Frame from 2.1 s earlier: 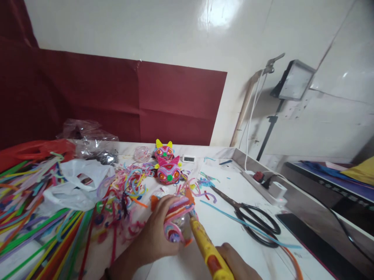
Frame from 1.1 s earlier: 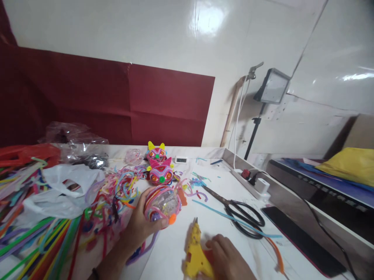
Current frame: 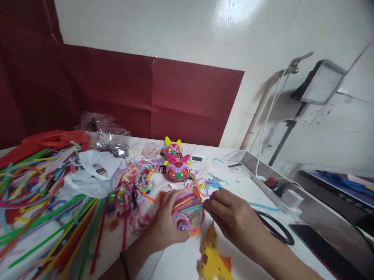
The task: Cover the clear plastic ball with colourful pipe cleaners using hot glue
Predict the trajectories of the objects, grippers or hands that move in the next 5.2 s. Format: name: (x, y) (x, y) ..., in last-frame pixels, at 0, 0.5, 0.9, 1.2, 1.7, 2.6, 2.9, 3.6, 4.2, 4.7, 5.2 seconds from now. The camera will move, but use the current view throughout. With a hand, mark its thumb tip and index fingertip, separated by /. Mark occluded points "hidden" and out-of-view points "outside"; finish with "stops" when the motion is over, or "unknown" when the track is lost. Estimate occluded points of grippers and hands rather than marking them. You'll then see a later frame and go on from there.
light blue pipe cleaner: (256, 205) (242, 193) (236, 187) (236, 188) (239, 186) (196, 198) (195, 198) (198, 196) (199, 200) (203, 203) (206, 204)
left hand: (185, 229)/(186, 193) (186, 229)/(186, 193) (187, 230)/(187, 193) (191, 230)/(185, 192) (177, 203)/(183, 190) (176, 202)/(179, 190) (175, 201)/(179, 190) unknown
right hand: (208, 205)/(204, 212) (199, 203)/(204, 215) (190, 208)/(198, 217) (190, 212)/(199, 220) (189, 208)/(196, 213) (196, 200)/(194, 195) (194, 202)/(194, 195) (193, 199)/(197, 193) (195, 199)/(196, 195) (196, 202)/(197, 195) (197, 202)/(197, 196)

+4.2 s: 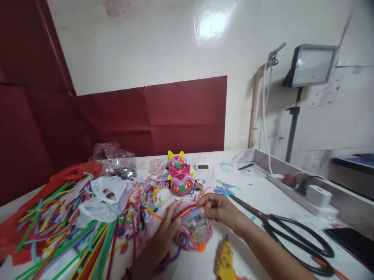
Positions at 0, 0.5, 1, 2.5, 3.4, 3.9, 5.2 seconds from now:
left hand: (179, 215)/(182, 202) (180, 214)/(184, 203) (181, 213)/(184, 202) (180, 214)/(184, 202) (180, 215)/(184, 204) (178, 214)/(181, 202) (189, 212)/(187, 205)

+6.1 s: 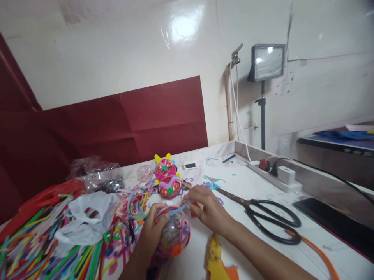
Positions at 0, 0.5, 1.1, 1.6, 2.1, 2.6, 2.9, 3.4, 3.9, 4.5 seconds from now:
yellow hot glue gun: (216, 264) (214, 269) (218, 268) (226, 236) (198, 240) (195, 236) (193, 237) (196, 231) (200, 228) (197, 225)
light blue pipe cleaner: (183, 206) (190, 200) (190, 199) (190, 202) stops
right hand: (188, 204)/(182, 202) (224, 266)/(212, 253) (240, 274)/(227, 264) (235, 255)/(225, 249) (198, 254)/(203, 258) (201, 248)/(201, 253) (200, 249)/(198, 252) (201, 244)/(203, 249) (204, 243)/(204, 245) (199, 241)/(197, 238)

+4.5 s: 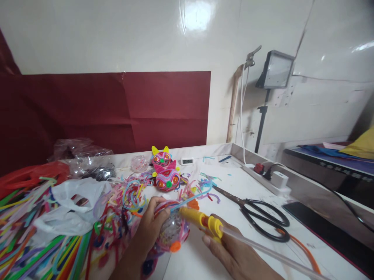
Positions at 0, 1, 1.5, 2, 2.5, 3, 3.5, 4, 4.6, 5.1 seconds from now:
yellow hot glue gun: (202, 220) (204, 213) (209, 213) (207, 210) (217, 230) (214, 247) (219, 254) stops
light blue pipe cleaner: (193, 198) (194, 198) (193, 198) (195, 199) (191, 198) (194, 199) (181, 206) (181, 204) (182, 207) (180, 208)
left hand: (167, 208)/(166, 204) (167, 207)/(167, 204) (168, 207)/(167, 204) (168, 208)/(168, 204) (168, 207)/(167, 204) (168, 208)/(167, 204) (168, 208)/(167, 204) (168, 207)/(167, 204) (161, 202)/(166, 204) (173, 210)/(166, 209)
right hand: (204, 236)/(199, 232) (204, 221)/(200, 227) (210, 220)/(216, 235) (207, 219)/(211, 234) (219, 244)/(220, 245) (232, 262)/(216, 244) (186, 204)/(187, 208) (183, 209)/(190, 209) (181, 210)/(191, 210) (176, 216)/(189, 213)

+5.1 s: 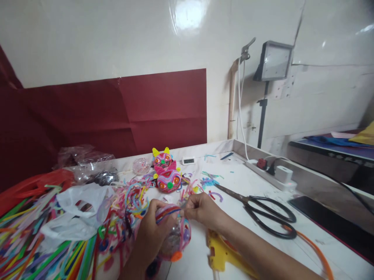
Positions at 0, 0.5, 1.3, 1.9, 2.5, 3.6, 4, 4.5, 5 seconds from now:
clear plastic ball decorated with pipe cleaners: (173, 233) (171, 238) (169, 241) (165, 240) (165, 240) (164, 244) (163, 242) (170, 237) (172, 233)
light blue pipe cleaner: (181, 209) (178, 214) (180, 218) (182, 216) (180, 221) (174, 222) (188, 214) (188, 210) (192, 203)
left hand: (173, 211)/(167, 211) (172, 217)/(165, 209) (173, 223)/(171, 215) (167, 220)/(165, 213) (166, 222)/(164, 214) (165, 224)/(165, 216) (163, 223)/(164, 211) (166, 220)/(163, 202) (170, 219)/(162, 199)
right hand: (177, 217)/(190, 214) (183, 223)/(185, 224) (187, 229)/(183, 226) (189, 220)/(184, 220) (183, 227)/(175, 226) (183, 223)/(172, 227) (204, 222)/(190, 225) (198, 212)/(183, 210) (209, 215)/(194, 211)

